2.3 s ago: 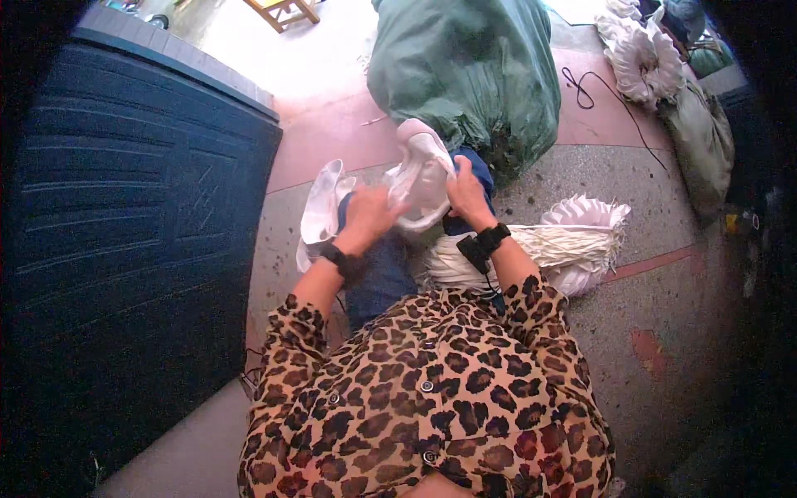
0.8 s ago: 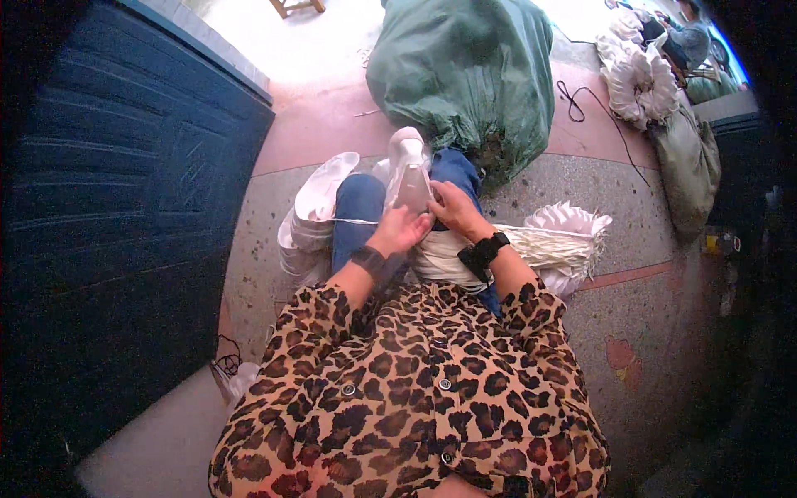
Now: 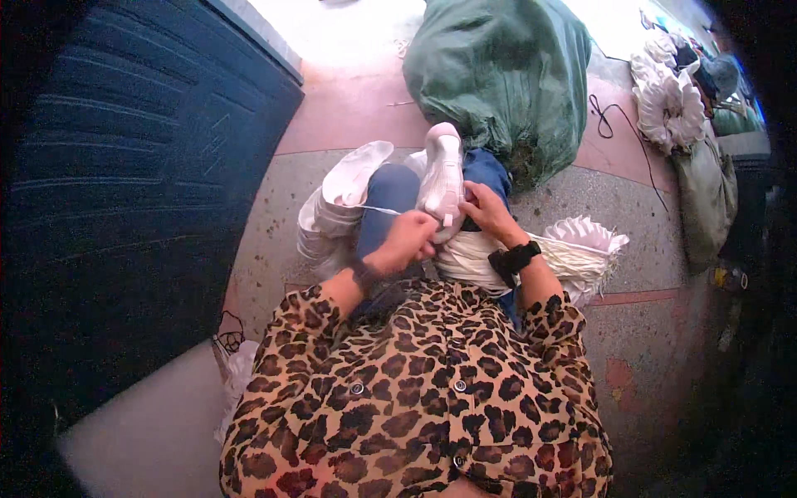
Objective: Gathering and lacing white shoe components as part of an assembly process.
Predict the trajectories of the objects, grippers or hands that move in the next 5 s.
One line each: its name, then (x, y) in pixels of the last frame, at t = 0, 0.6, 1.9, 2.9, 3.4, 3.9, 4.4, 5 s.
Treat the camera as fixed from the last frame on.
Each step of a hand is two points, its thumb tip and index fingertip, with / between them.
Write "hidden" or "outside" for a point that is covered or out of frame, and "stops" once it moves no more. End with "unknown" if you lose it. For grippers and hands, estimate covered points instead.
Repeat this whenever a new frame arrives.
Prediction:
white flat shoelace: hidden (505, 235) (484, 230) (446, 232) (460, 215) (463, 166) stops
left hand: (435, 221)/(433, 225) (426, 200)/(419, 202) (471, 235)/(475, 223) (447, 245)/(450, 248) (462, 207)/(462, 222) (449, 170)/(432, 163) (450, 168)/(435, 168) (451, 166)/(440, 168)
right hand: (460, 206)/(461, 189) (452, 229)/(451, 210) (503, 232)/(500, 227) (445, 231)/(444, 244) (467, 212)/(463, 214) (469, 168)/(467, 167) stops

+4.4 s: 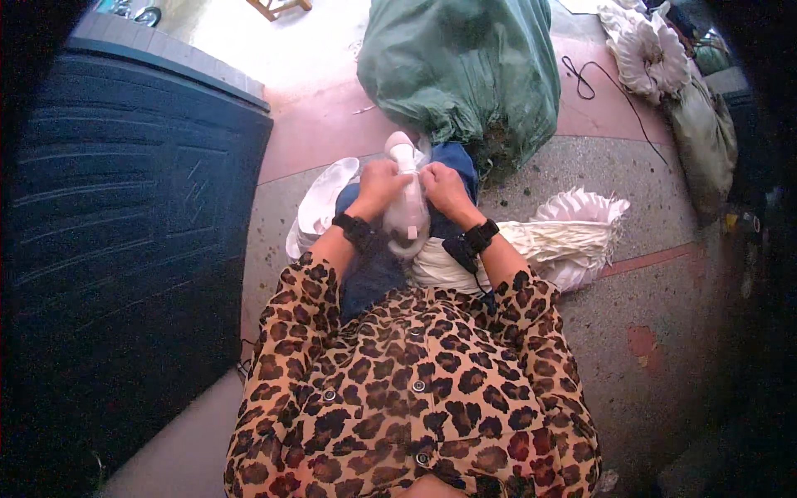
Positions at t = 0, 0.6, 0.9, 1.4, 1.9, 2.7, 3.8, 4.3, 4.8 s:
white flat shoelace: (418, 174) (418, 171) (417, 171) (413, 165) (404, 169) (308, 195) (439, 166) (425, 169) (437, 157)
left hand: (409, 178)/(396, 180) (409, 176)/(401, 179) (408, 179)/(402, 181) (408, 182)/(404, 181) (398, 178)/(395, 173) (96, 277)/(98, 273) (416, 168)/(417, 178) (412, 171)/(413, 173) (411, 171)/(413, 172)
right hand: (424, 172)/(426, 174) (423, 170)/(426, 176) (421, 169)/(423, 175) (421, 169)/(416, 165) (415, 182)/(416, 161) (494, 186)/(490, 171) (437, 182)/(437, 181) (433, 174)/(435, 174) (454, 159)/(453, 156)

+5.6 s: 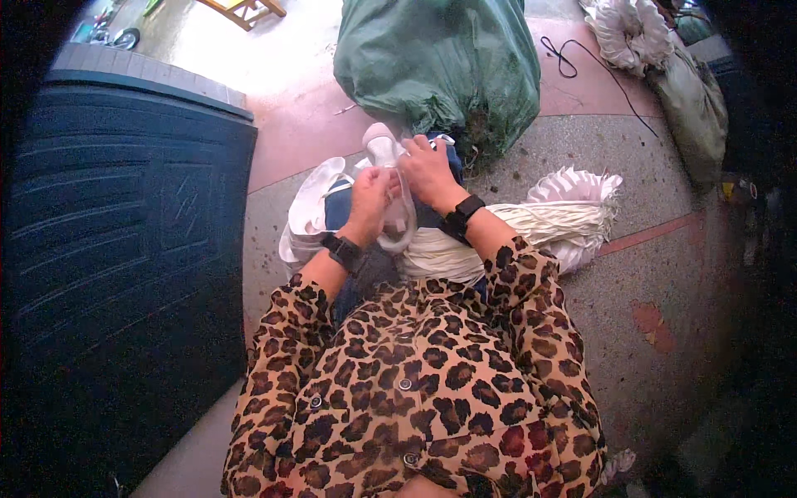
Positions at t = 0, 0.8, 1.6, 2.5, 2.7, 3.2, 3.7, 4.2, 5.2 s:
white flat shoelace: (406, 157) (405, 153) (393, 192) (516, 230) (515, 236) (319, 189) (357, 180) (388, 173) (390, 179)
left hand: (387, 171)/(390, 172) (399, 175)/(388, 178) (381, 134)/(374, 148) (362, 143)/(353, 147) (369, 136)/(366, 147) (241, 184)/(245, 173) (319, 195)/(326, 188) (381, 176)/(380, 176) (389, 178)/(380, 180)
right hand: (411, 168)/(409, 167) (407, 178)/(408, 172) (399, 222)/(390, 221) (698, 355)/(701, 341) (684, 371)/(685, 361) (405, 181)/(417, 181) (417, 197)/(430, 202) (405, 177)/(406, 187) (400, 191)/(391, 198)

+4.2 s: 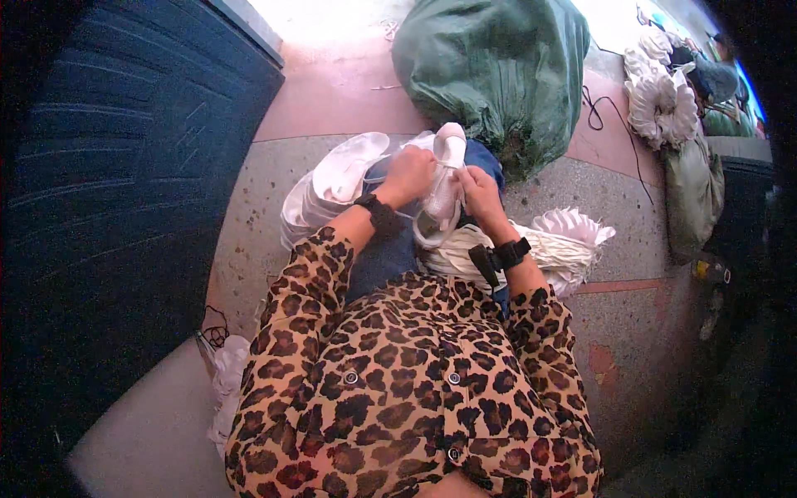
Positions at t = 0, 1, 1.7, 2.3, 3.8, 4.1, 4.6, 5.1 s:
white shoe upper with pink toe: (443, 186) (443, 187) (447, 185) (458, 172) (465, 191) (449, 189) stops
white flat shoelace: (442, 164) (446, 171) (448, 168) (499, 211) (472, 198) (478, 206) (491, 209) (455, 176)
left hand: (435, 165)/(432, 164) (444, 169)/(432, 168) (448, 173)/(448, 166) (474, 220)/(487, 213) (451, 171)/(448, 168) (447, 163)/(445, 153) (441, 166)/(443, 153) (451, 147)/(456, 142)
right hand: (461, 174)/(456, 183) (457, 185)/(443, 190) (448, 178)/(453, 180) (493, 245)/(492, 250) (477, 219)/(469, 220) (465, 244)/(464, 242) (452, 212)/(450, 209) (452, 205)/(452, 205)

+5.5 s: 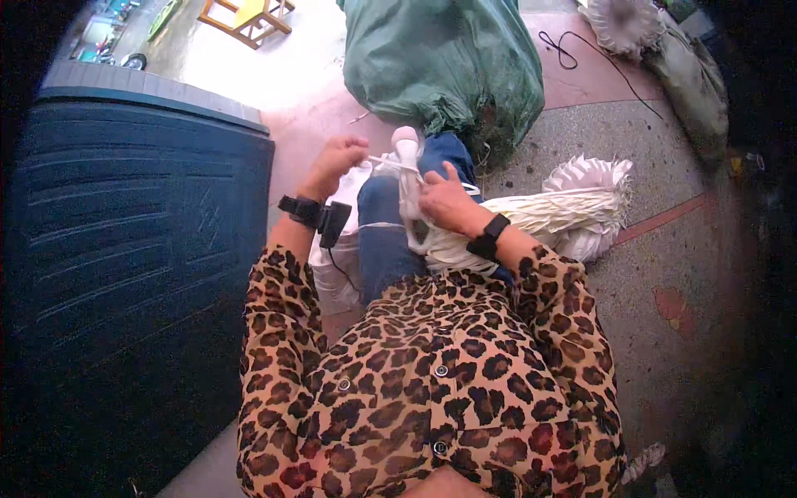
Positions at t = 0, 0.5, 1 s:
white flat shoelace: (398, 167) (538, 142) (441, 177)
left hand: (368, 151)/(369, 147) (413, 153)/(411, 157) (410, 165)/(409, 160)
right hand: (431, 205)/(428, 207) (756, 168)/(755, 152) (421, 217)/(416, 215)

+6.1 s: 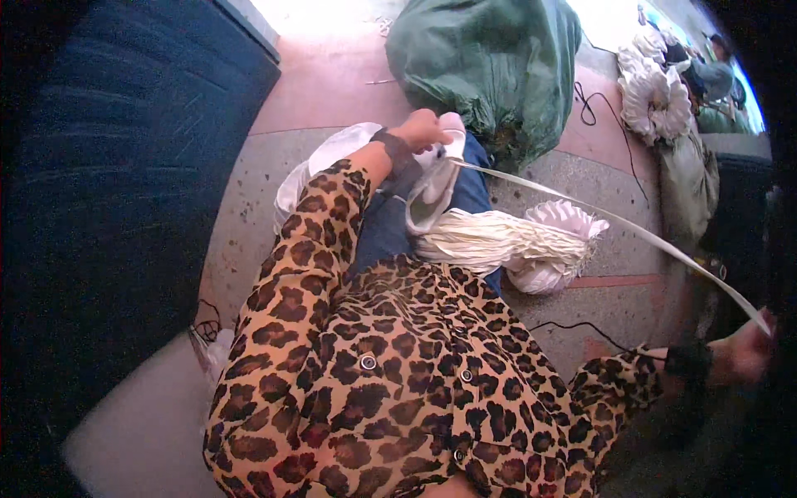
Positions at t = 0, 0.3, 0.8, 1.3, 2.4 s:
white flat shoelace: (604, 213) (586, 200) (589, 196) (618, 178) (444, 158)
left hand: (455, 141)/(444, 140) (433, 159)/(428, 160) (433, 176)/(435, 170) (442, 78)/(452, 90) (419, 167)/(416, 168)

